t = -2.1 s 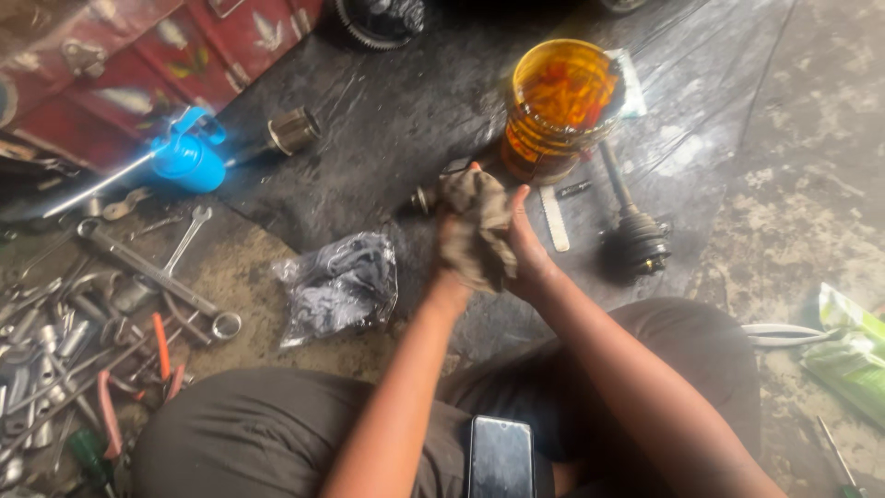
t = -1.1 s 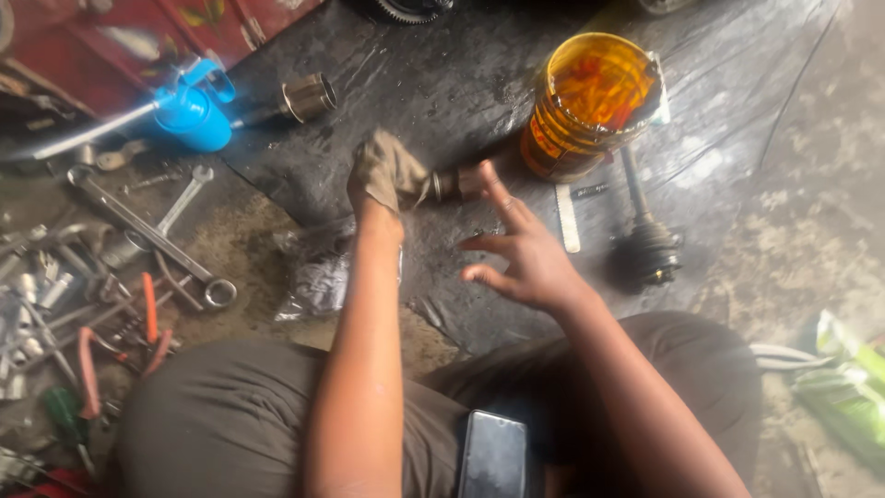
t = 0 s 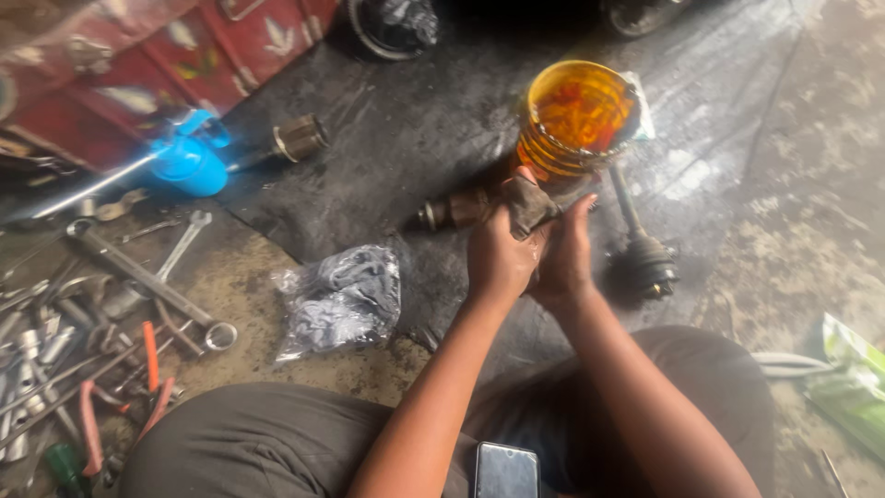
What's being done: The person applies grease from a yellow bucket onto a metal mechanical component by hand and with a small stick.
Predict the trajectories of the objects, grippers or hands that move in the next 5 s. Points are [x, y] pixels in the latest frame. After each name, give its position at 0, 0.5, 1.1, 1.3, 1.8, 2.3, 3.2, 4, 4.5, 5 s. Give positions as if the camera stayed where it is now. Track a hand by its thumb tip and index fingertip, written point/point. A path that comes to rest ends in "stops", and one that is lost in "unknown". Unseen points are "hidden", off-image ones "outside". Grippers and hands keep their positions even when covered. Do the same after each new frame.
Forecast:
dirty brown rag: [528, 206] [382, 213] [470, 328] stops
metal CV joint housing: [456, 210] [456, 210] [456, 210] [460, 218] [468, 236] [477, 253] [488, 221] [501, 220] [492, 214] [490, 208]
left hand: [556, 223]/[530, 205] [379, 190]/[389, 201] [455, 218]/[429, 212] [482, 217]/[466, 176] [476, 239]/[484, 200] [480, 252]/[472, 225] [496, 239]/[488, 200] [513, 241]/[496, 193] [506, 232]/[486, 187] [512, 230]/[483, 185]
right hand: [599, 191]/[521, 169] [462, 315]/[422, 272] [579, 217]/[492, 194] [589, 218]/[498, 194] [639, 212]/[551, 181] [603, 188]/[513, 197] [552, 222]/[535, 186] [522, 248]/[488, 217] [526, 252]/[487, 221] [528, 242]/[500, 198]

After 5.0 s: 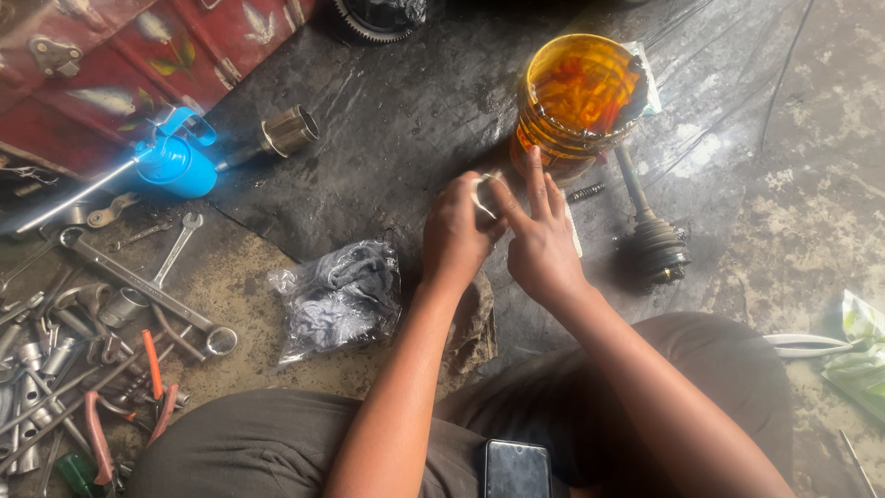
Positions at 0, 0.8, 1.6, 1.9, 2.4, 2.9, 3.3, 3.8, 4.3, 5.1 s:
metal CV joint housing: [484, 199] [484, 200] [483, 208] [483, 207] [492, 210] [489, 191] [466, 192] [491, 205] [478, 206] [495, 207]
left hand: [509, 220]/[476, 174] [511, 219]/[476, 177] [508, 226]/[487, 190] [510, 227]/[487, 186] [497, 243]/[500, 185] [530, 213]/[493, 169] [486, 210]/[461, 165] [479, 205]/[481, 179] [488, 216]/[471, 192] [497, 219]/[486, 179]
right hand: [526, 233]/[495, 188] [520, 231]/[476, 191] [523, 220]/[490, 175] [521, 223]/[491, 182] [485, 250]/[515, 157] [484, 230]/[542, 145] [530, 238]/[494, 189] [501, 252]/[473, 203] [508, 248]/[497, 178] [504, 247]/[484, 195]

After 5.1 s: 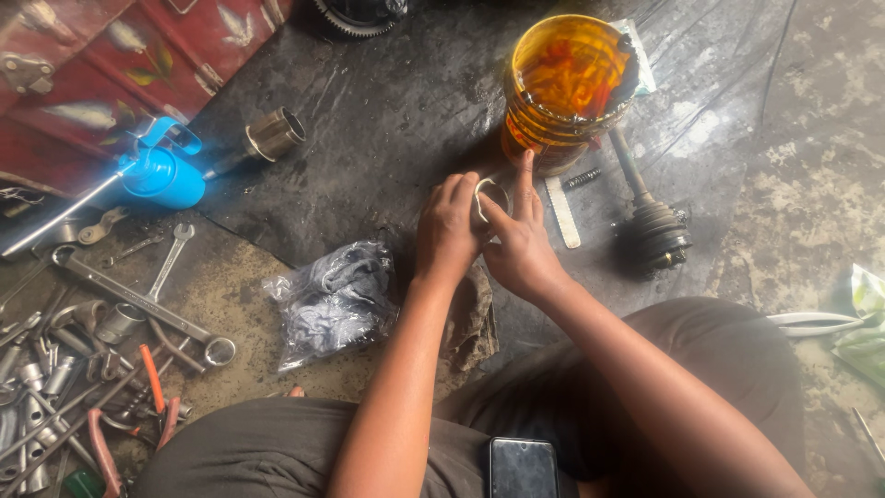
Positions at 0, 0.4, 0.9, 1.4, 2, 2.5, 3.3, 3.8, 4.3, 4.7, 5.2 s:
metal CV joint housing: [485, 202] [472, 198] [467, 194] [474, 187] [482, 200] [481, 201] [468, 189] [461, 196] [474, 200] [467, 192] [465, 191]
left hand: [489, 215]/[475, 174] [495, 210]/[462, 175] [494, 202]/[460, 172] [489, 208]/[450, 169] [486, 204]/[470, 163] [467, 200]/[476, 165] [472, 214]/[455, 163] [467, 215]/[447, 164] [471, 212]/[464, 169] [470, 214]/[452, 164] [467, 204]/[447, 162]
right hand: [497, 243]/[473, 190] [512, 241]/[475, 200] [501, 238]/[488, 172] [513, 202]/[513, 148] [535, 172]/[525, 131] [498, 242]/[477, 199] [504, 243]/[469, 192] [494, 230]/[506, 155] [492, 236]/[472, 189] [492, 240]/[484, 177] [495, 234]/[512, 163]

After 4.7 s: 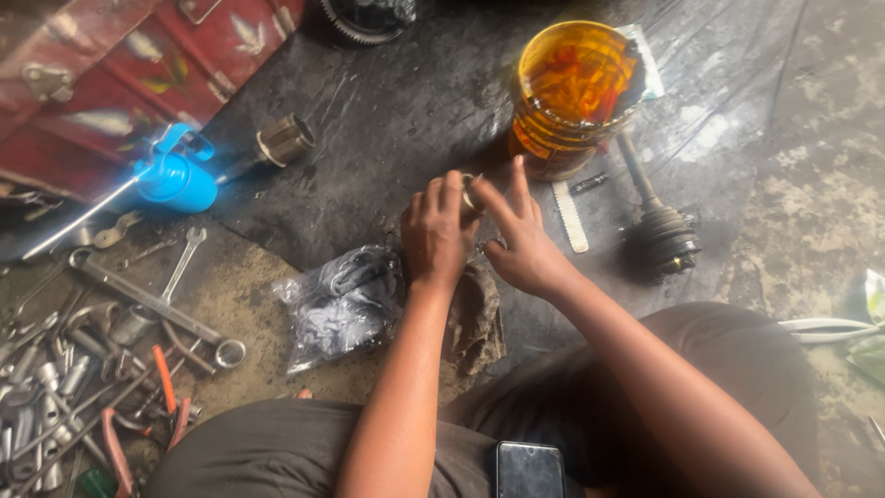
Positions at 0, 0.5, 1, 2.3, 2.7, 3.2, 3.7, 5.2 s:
metal CV joint housing: [470, 196] [468, 196] [455, 189] [448, 195] [457, 198] [489, 213] [490, 233] [476, 221]
left hand: [473, 218]/[455, 169] [470, 209]/[449, 167] [484, 203]/[441, 169] [471, 199]/[435, 173] [480, 213]/[437, 176] [484, 243]/[479, 188] [485, 254]/[485, 206] [476, 238]/[478, 203]
right hand: [496, 243]/[487, 182] [498, 238]/[514, 167] [527, 190]/[545, 121] [477, 211]/[458, 149] [492, 227]/[471, 175] [514, 207]/[513, 165] [517, 204]/[499, 154] [499, 242]/[479, 229]

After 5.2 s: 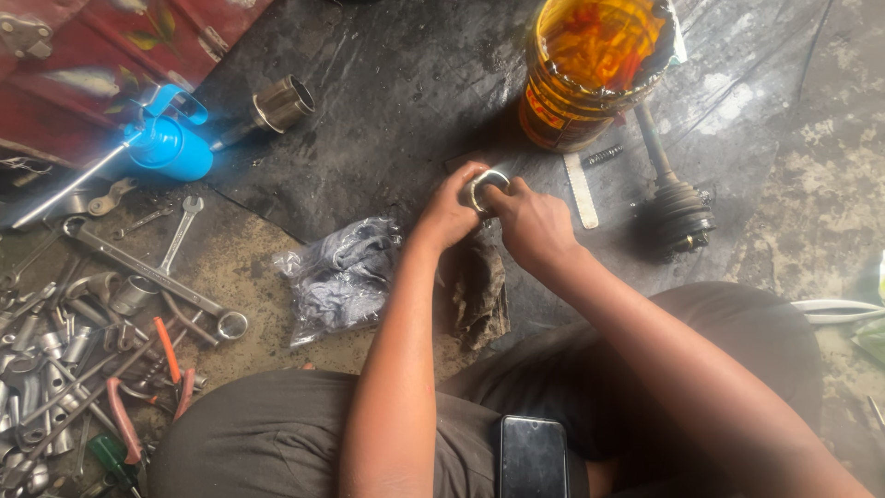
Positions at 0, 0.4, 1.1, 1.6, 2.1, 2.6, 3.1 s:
metal CV joint housing: [487, 192] [490, 205] [468, 192] [481, 174] [493, 185] stops
left hand: [487, 210]/[489, 173] [475, 229]/[491, 183] [456, 208]/[477, 171] [453, 199]/[456, 165] [496, 208]/[482, 160] [493, 198]/[483, 168] [503, 209]/[479, 164]
right hand: [511, 214]/[490, 201] [547, 215]/[480, 202] [524, 215]/[479, 180] [523, 227]/[480, 177] [519, 212]/[486, 187] [500, 228]/[505, 172] [504, 216]/[488, 189]

